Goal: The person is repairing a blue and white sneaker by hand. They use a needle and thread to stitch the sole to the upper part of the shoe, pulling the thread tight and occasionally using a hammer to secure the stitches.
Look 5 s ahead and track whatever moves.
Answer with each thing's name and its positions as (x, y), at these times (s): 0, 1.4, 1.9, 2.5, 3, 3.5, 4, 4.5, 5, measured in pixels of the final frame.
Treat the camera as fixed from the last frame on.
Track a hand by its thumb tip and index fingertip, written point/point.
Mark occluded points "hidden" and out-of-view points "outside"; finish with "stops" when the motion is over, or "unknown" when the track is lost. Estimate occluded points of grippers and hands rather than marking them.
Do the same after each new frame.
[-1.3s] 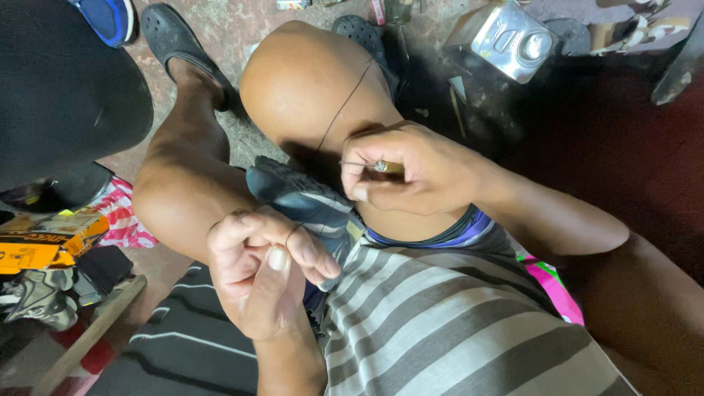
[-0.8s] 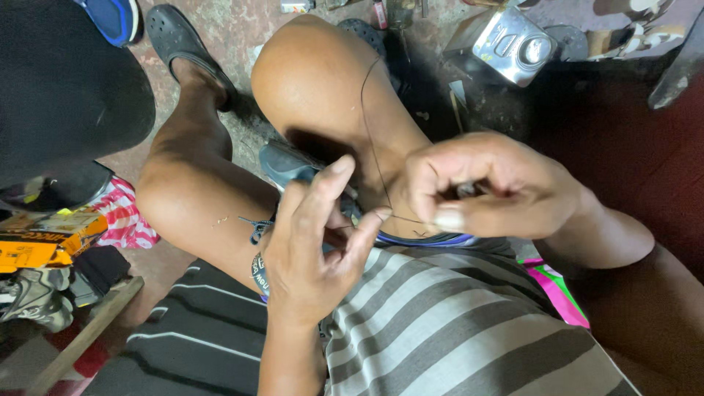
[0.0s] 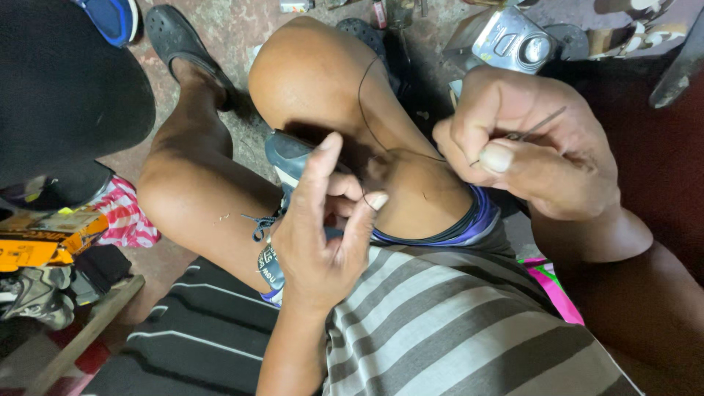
blue and white sneaker: (293, 176) (293, 176) (293, 176) (285, 222) (298, 208) (297, 208) (299, 204) (318, 195) (303, 209)
stitching awl with wooden handle: (517, 136) hidden (415, 133) (372, 133) (386, 118) (383, 120) (377, 133) (389, 127) (391, 127)
black thread: (387, 150) (360, 188) (353, 155) (363, 106) (271, 267) (415, 76) (272, 278) (276, 265) (398, 114)
left hand: (375, 190)/(326, 139) (381, 190)/(302, 132) (269, 261)/(213, 236) (261, 310)/(273, 310) (280, 288)/(274, 304) (280, 306)/(284, 331) (333, 269)/(326, 249) (309, 263)/(312, 266) (264, 300)/(236, 286)

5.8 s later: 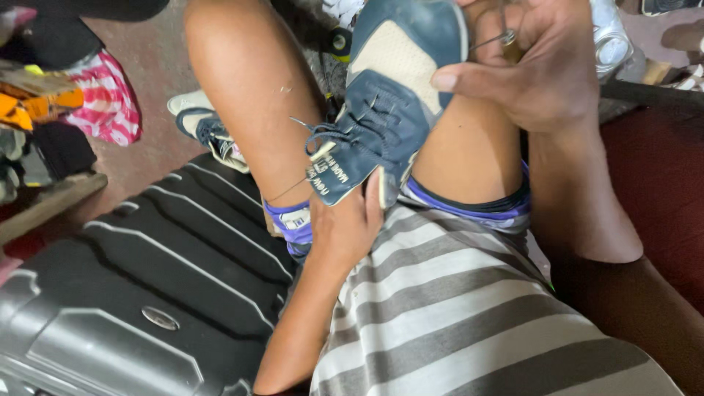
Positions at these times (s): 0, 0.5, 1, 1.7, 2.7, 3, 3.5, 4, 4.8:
blue and white sneaker: (387, 101) (356, 120) (332, 141) (344, 154) (387, 94) (292, 124) (220, 176) (194, 179) (276, 140)
stitching awl with wooden handle: (508, 37) (509, 64) (475, 60) outside (478, 74) (535, 42) (338, 174) (278, 194) (355, 159)
black thread: (290, 187) (433, 85) (439, 55) outside outside (444, 18) stops
left hand: (377, 175)/(374, 163) (355, 173)/(355, 156) (328, 185)/(329, 170) (356, 204)/(353, 187) (429, 137)/(323, 0) (306, 177)/(256, 26) (269, 226)/(238, 71) (287, 237)/(228, 86) (278, 189)/(288, 40)
right hand: (437, 71)/(505, 69) (467, 126)/outside (449, 86)/(454, 55) outside/(465, 32) (483, 27)/(464, 75) outside/(483, 16) (349, 181)/(314, 163) (300, 213)/(244, 195) (369, 195)/(320, 159)

